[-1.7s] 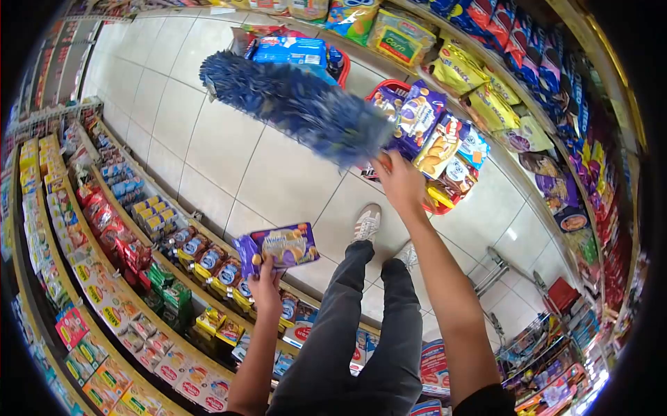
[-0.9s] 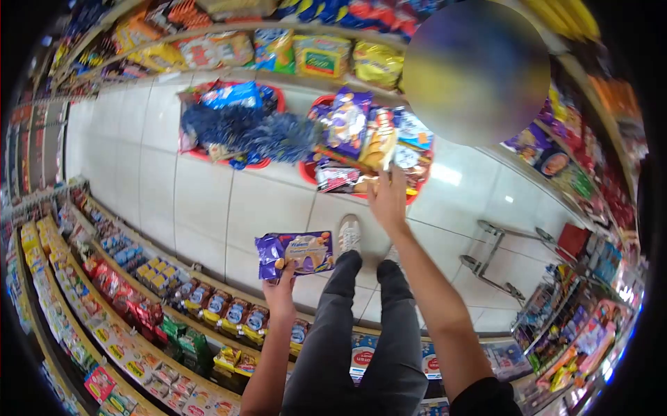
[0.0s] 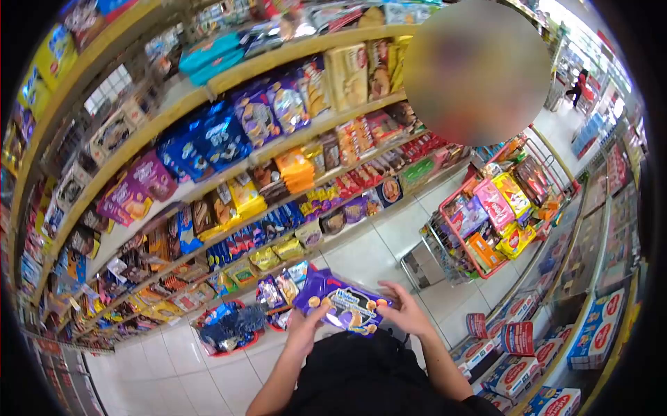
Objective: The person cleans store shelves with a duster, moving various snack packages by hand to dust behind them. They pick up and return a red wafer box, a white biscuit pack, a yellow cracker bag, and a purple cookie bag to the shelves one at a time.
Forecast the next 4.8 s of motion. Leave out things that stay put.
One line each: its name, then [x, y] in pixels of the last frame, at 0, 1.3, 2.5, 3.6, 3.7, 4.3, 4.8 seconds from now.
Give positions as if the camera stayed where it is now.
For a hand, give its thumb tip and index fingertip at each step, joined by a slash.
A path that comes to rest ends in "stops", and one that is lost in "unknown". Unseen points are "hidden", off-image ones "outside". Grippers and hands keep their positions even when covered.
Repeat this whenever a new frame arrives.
purple cookie bag: [344, 305] [460, 237] [418, 215] [283, 87] [279, 83] [268, 80] [280, 91]
left hand: [324, 308]/[320, 297] [447, 234]/[436, 235] [394, 235]/[380, 229] [272, 128]/[260, 123] [277, 137]/[268, 133] [261, 116]/[255, 114] [277, 121]/[262, 119]
right hand: [378, 309]/[380, 284] [478, 225]/[470, 215] [449, 217]/[440, 204] [286, 103]/[296, 77] [281, 95]/[291, 71] [260, 82]/[273, 67] [300, 111]/[302, 83]

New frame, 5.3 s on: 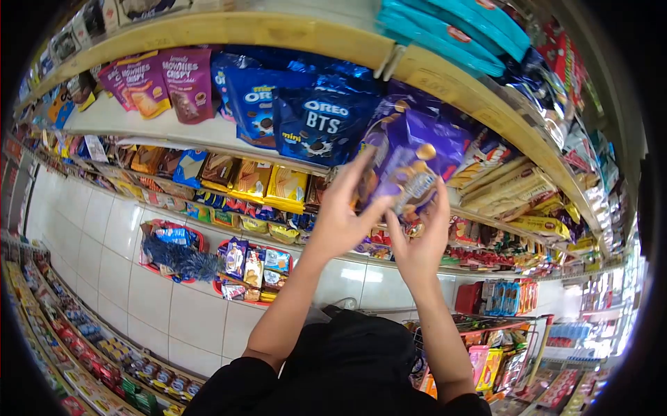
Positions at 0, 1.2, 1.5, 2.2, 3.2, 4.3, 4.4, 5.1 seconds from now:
purple cookie bag: [414, 168] [400, 135] [400, 136] [395, 135] [394, 108] [396, 102] [394, 101] [399, 104]
purple cookie bag: [438, 155] [438, 155] [438, 155] [428, 164] [425, 149] [433, 143] stops
left hand: [385, 200]/[369, 150] [376, 167]/[363, 132] [390, 191]/[389, 158] [409, 209]/[391, 164] [392, 190]/[382, 139] [412, 156]/[396, 129] [413, 156]/[395, 128] [414, 157]/[389, 129]
right hand: [389, 213]/[437, 181] [399, 162]/[420, 157] [408, 170]/[423, 162] [441, 151]/[449, 117] [438, 141]/[446, 104] [435, 62]/[437, 43] [437, 66]/[440, 47] [435, 58]/[438, 41]

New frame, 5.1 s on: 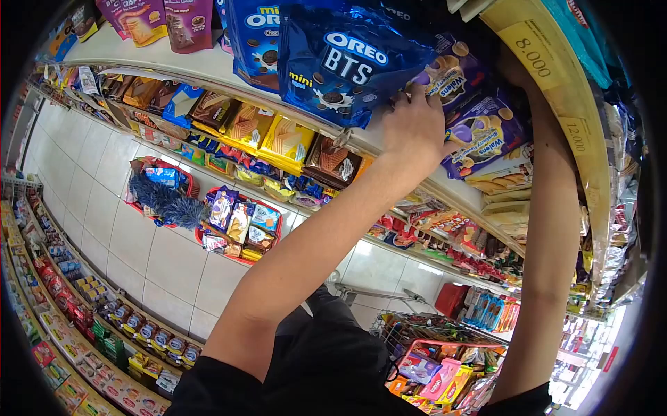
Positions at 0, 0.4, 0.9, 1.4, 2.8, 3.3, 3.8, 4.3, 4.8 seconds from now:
purple cookie bag: [448, 75] [452, 76] [456, 61] [459, 69] [451, 43] [445, 52] hidden hidden hidden
purple cookie bag: [483, 135] [483, 135] [483, 135] [483, 135] [483, 135] [471, 136] [465, 91] [459, 95] [460, 87]
left hand: [451, 143]/[429, 101] [456, 110]/[430, 98] [448, 96]/[434, 92] [444, 95]/[433, 90] [443, 74]/[435, 60] [439, 85]/[432, 65] [446, 154]/[439, 118] [259, 306]/[256, 282] [252, 311]/[246, 284]
right hand: [497, 40]/[504, 24] [497, 38]/[504, 22] [493, 30]/[499, 16] [469, 7]/outside [470, 6]/outside [486, 82]/[497, 67] [501, 84]/[512, 59] [479, 100]/[492, 44] [474, 88]/[479, 47]

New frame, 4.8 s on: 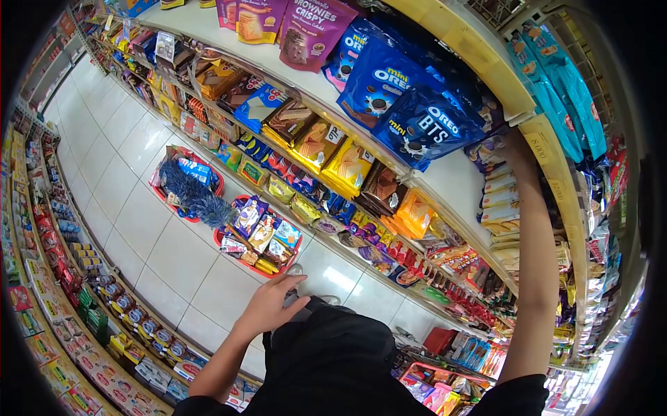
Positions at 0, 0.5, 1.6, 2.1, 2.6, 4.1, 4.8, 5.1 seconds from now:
blue feather duster: [199, 198] [199, 198] [199, 198] [199, 198] [199, 198] [165, 195] [216, 210] [159, 290]
purple cookie bag: [249, 215] [249, 215] [249, 215] [250, 217] [250, 217] [130, 225] [174, 299] [163, 325]
left hand: [307, 301]/[305, 277] [249, 292]/[245, 282] [204, 283]/[204, 282] [199, 241]/[200, 242] [211, 245]/[212, 244] [110, 225]/[120, 217] [140, 292]/[173, 288] [140, 293]/[157, 290]
right hand: [497, 154]/[506, 123] [490, 131]/[501, 104] [275, 311]/[280, 310] [257, 208]/[262, 201] [257, 207]/[258, 203] [208, 265]/[216, 261] [273, 323]/[281, 321] [268, 379]/[278, 375]

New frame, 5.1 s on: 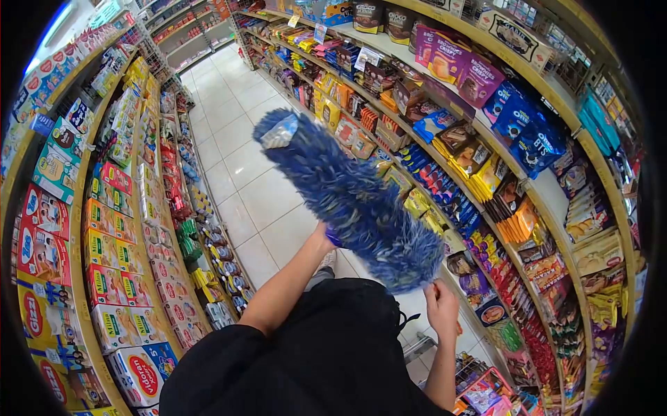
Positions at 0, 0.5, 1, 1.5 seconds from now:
blue feather duster: [354, 203] [407, 207] [396, 213] [408, 237]
purple cookie bag: [333, 236] [383, 252] [377, 249] [367, 229]
left hand: [339, 196]/[360, 198] [379, 230]/[389, 237] [362, 214]/[381, 222] [356, 200]/[374, 207]
right hand: [428, 287]/[432, 290] [444, 290]/[448, 293] [436, 295]/[438, 302] [452, 318]/[453, 324]

